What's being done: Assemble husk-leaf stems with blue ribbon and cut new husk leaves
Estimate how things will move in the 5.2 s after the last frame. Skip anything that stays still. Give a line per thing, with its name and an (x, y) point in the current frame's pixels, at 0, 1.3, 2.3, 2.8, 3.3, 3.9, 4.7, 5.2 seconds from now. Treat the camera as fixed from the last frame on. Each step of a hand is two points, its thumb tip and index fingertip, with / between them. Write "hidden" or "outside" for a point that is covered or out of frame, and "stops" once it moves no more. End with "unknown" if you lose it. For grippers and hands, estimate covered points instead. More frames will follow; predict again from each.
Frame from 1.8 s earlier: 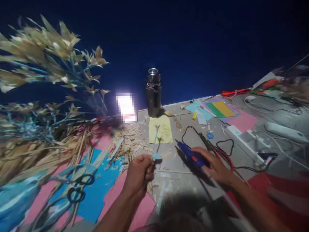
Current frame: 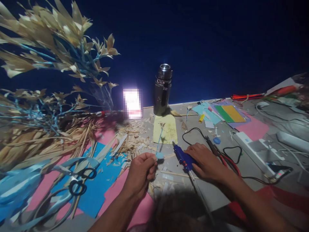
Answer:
blue hot glue gun: (184, 159) (204, 165) stops
husk-leaf stem wrapped in blue ribbon: (159, 140) (169, 144) (166, 141) (177, 144) (178, 145) (182, 153) (173, 150) (171, 150)
left hand: (159, 157)/(155, 163) (155, 165)/(155, 169) (149, 164)/(154, 167) (160, 171)/(162, 169) (160, 162)/(162, 159) (158, 162)/(158, 167) (165, 170)/(159, 174) (165, 172)/(158, 174)
right hand: (195, 163)/(185, 156) (160, 161)/(160, 166) (174, 165)/(170, 171) (167, 152)/(172, 158) (167, 152)/(173, 160) (170, 157)/(169, 159) (166, 162)/(165, 163) (163, 160)/(166, 165)

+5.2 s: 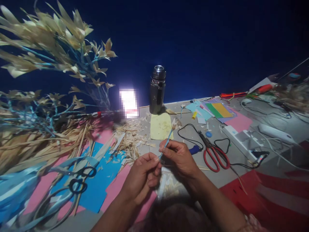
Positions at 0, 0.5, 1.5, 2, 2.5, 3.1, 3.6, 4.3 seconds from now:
husk-leaf stem wrapped in blue ribbon: (167, 142) (165, 144) (167, 140) (167, 146) (168, 146) (173, 141) (173, 143) (169, 143)
left hand: (163, 160)/(156, 164) (163, 160)/(158, 168) (160, 158)/(159, 166) (165, 165)/(165, 173) (166, 166)/(164, 175) (157, 156)/(156, 163) (172, 163)/(166, 173) (167, 162)/(160, 168)
right hand: (161, 150)/(163, 155) (162, 151)/(158, 149) (161, 150)/(163, 155) (165, 155)/(163, 157) (165, 154)/(162, 157) (171, 146)/(167, 148) (169, 153)/(167, 154) (170, 145)/(164, 149)

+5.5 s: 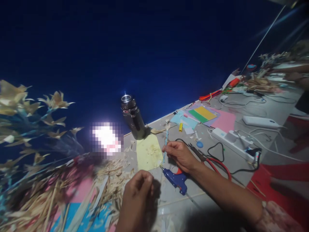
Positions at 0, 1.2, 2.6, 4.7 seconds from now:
husk-leaf stem wrapped in blue ribbon: (166, 142) (141, 147) (116, 170) (128, 168)
left hand: (155, 173)/(151, 185) (147, 169)/(144, 175) (129, 197)/(125, 195) (123, 195)/(126, 197)
right hand: (163, 148)/(164, 152) (165, 148)/(168, 157) stops

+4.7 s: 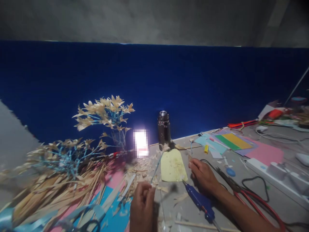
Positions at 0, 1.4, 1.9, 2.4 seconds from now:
right hand: (190, 163)/(193, 172) (194, 154)/(195, 166) (191, 157)/(193, 168) (191, 157)/(191, 168)

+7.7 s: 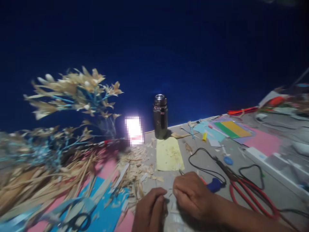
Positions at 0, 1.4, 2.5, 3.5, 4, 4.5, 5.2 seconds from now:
left hand: (160, 198)/(163, 195) (165, 208)/(163, 222) (164, 218)/(166, 231) unknown
right hand: (176, 192)/(184, 203) (166, 202)/(177, 215) (170, 209)/(179, 219) (171, 205)/(179, 214) (169, 209)/(174, 218) (167, 209)/(177, 221) (165, 215)/outside

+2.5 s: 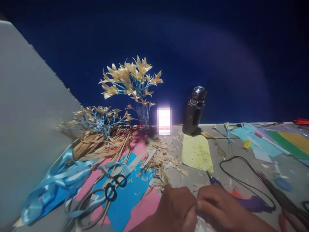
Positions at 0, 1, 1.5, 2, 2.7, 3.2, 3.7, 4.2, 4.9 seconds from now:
right hand: (196, 202)/(205, 216) (199, 199)/(208, 212) (197, 202)/(200, 212) (197, 201)/(205, 217) (196, 205)/(212, 231) (197, 205)/(212, 225) (196, 211)/(206, 231) (199, 212)/outside (200, 210)/(208, 226)

